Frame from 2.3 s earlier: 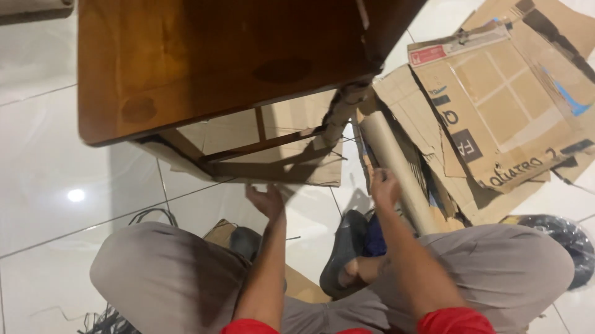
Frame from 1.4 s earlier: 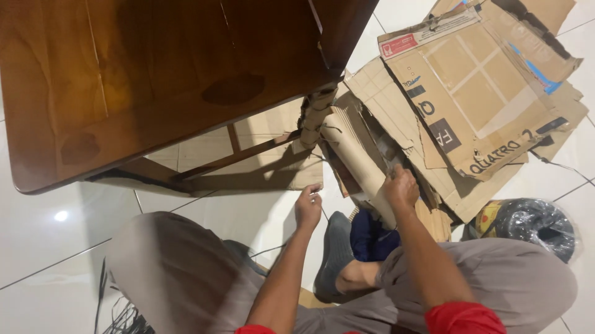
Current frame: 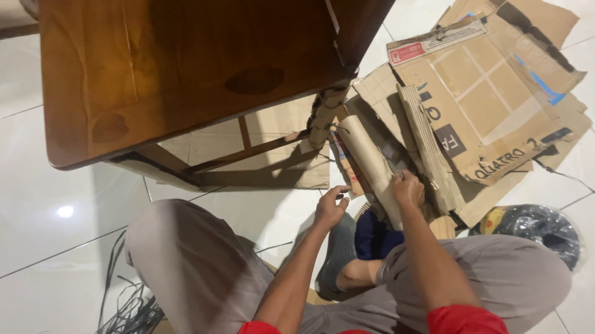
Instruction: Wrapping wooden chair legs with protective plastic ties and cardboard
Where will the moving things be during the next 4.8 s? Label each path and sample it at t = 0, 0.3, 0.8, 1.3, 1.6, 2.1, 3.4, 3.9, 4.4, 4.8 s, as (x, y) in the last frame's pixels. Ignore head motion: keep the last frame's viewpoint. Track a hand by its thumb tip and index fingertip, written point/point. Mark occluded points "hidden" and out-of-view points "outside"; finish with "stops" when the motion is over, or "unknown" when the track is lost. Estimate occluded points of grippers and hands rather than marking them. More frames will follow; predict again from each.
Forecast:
long folded cardboard strip: (383, 144) (372, 141) (382, 143) (402, 109) (342, 145) (286, 167) (246, 162) stops
left hand: (346, 200)/(350, 188) (336, 200)/(340, 189) (340, 201)/(344, 191) (360, 176)/(355, 161) (347, 172)/(343, 164) (286, 177)/(277, 156) (228, 161)/(229, 150) (233, 172)/(227, 167) (237, 172)/(233, 168) (250, 175)/(240, 149)
right hand: (398, 174)/(399, 172) (392, 184)/(398, 184) (404, 177)/(407, 176) (382, 161)/(386, 162) (331, 192)/(337, 192) (331, 169)/(332, 173) (284, 155)/(291, 140) (295, 156)/(288, 138) (290, 147)/(287, 143) (301, 156)/(300, 146)

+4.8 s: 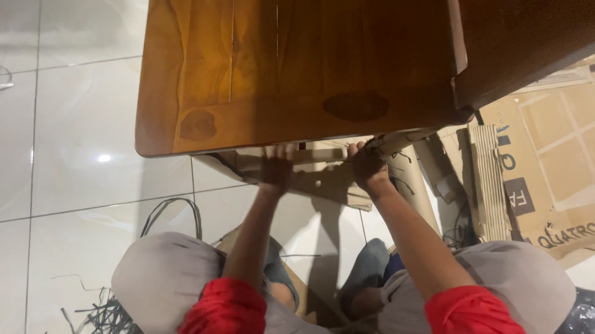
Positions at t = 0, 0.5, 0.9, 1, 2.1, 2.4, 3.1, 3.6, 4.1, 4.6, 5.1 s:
long folded cardboard strip: (299, 156) (300, 156) (291, 168) (290, 169) (299, 165) (295, 170) (297, 174) (296, 174) (295, 175) (294, 167) (302, 159)
black plastic tie: hidden hidden hidden hidden (353, 189) (351, 194) (351, 192) (350, 196) (350, 200) (356, 187) (356, 167)
left hand: (300, 169)/(299, 142) (343, 159)/(344, 149) (341, 165)/(340, 159) (342, 169)/(341, 164) (353, 163)/(345, 154) (357, 165)/(346, 159) (359, 168)/(356, 167) (346, 168)/(352, 160) (348, 172)/(348, 180) (349, 159)/(352, 158) (359, 158)/(360, 163)
right hand: (353, 162)/(355, 152) (355, 159)/(356, 153) (346, 153)/(356, 160) (346, 155)/(354, 160) (358, 195)/(352, 199) (363, 186)/(355, 185) (364, 160)/(373, 174) (364, 161)/(369, 177) (365, 161)/(371, 176) (362, 171)/(360, 180) (358, 181)/(354, 179)

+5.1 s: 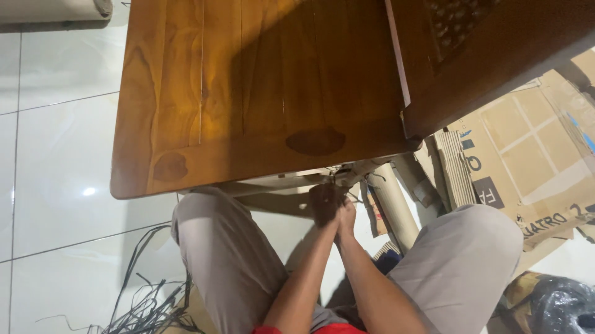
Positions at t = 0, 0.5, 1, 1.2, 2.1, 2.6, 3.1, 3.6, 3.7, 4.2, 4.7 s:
left hand: (334, 175)/(335, 180) (330, 180)/(332, 182) (341, 184)/(340, 183) (341, 185)/(340, 187) (333, 187)/(333, 189) (332, 188)/(331, 187) (327, 186)/(325, 189) (333, 185)/(331, 183) (333, 184)/(330, 184) (335, 178)/(330, 181) (329, 168)/(329, 176)
right hand: (336, 198)/(332, 196) (332, 204)/(329, 196) (337, 198)/(333, 193) (332, 200)/(332, 192) (340, 183)/(339, 183) (334, 180)/(336, 179) (330, 185)/(334, 185) (334, 188)/(334, 183) (327, 190)/(331, 183) (330, 188)/(331, 190) (337, 181)/(333, 187)

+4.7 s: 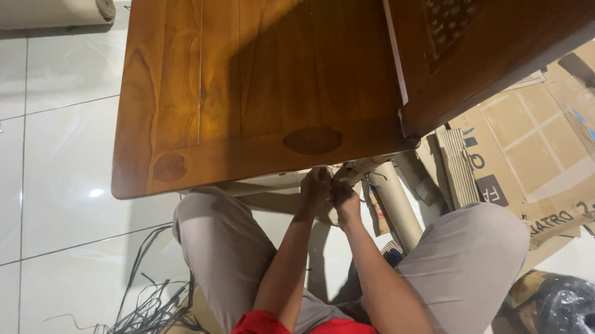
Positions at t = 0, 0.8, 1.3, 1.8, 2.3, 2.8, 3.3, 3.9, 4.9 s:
left hand: (327, 168)/(328, 177) (332, 187)/(334, 174) (322, 176)/(321, 179) (318, 167)/(318, 172) (319, 168)/(321, 168) (326, 169)/(324, 174) (328, 173)/(326, 178) stops
right hand: (335, 181)/(332, 187) (330, 187)/(329, 189) (335, 187)/(335, 187) (333, 194)/(332, 193) (332, 203)/(334, 206) (337, 182)/(331, 186) (338, 184)/(331, 185) (340, 183)/(341, 188) (334, 176)/(333, 181)

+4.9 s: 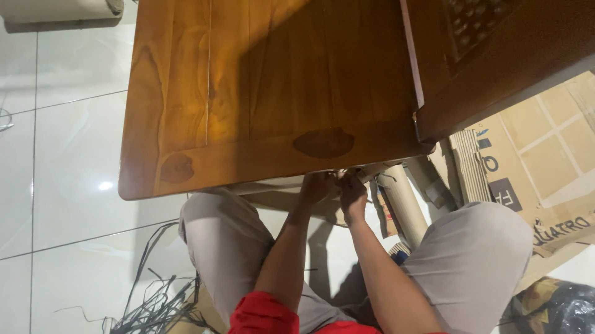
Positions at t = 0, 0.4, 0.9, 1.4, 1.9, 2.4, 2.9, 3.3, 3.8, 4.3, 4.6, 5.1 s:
left hand: (332, 175)/(330, 179) (336, 176)/(333, 181) (340, 178)/(334, 181) (335, 175)/(331, 181) (335, 175)/(335, 182) (334, 175)/(333, 182) (330, 178)/(334, 177) (331, 178)/(333, 179) (332, 178)/(332, 180) (327, 174)/(327, 179) (327, 172)/(325, 177) (320, 179)/(323, 168)
right hand: (339, 176)/(337, 181) (338, 175)/(337, 180) (338, 173)/(341, 177) (338, 176)/(338, 178) (338, 178)/(339, 180) (339, 180)/(339, 181) (338, 178)/(337, 177) (336, 179)/(333, 180) (336, 181)/(336, 183) (335, 200)/(338, 203) (326, 209)/(329, 204) (312, 237)/(314, 235)

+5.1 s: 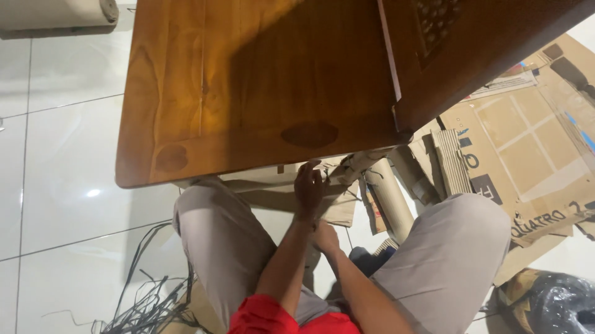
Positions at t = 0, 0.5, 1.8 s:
left hand: (317, 174)/(320, 164) (285, 189)/(279, 190) (278, 185)/(279, 186)

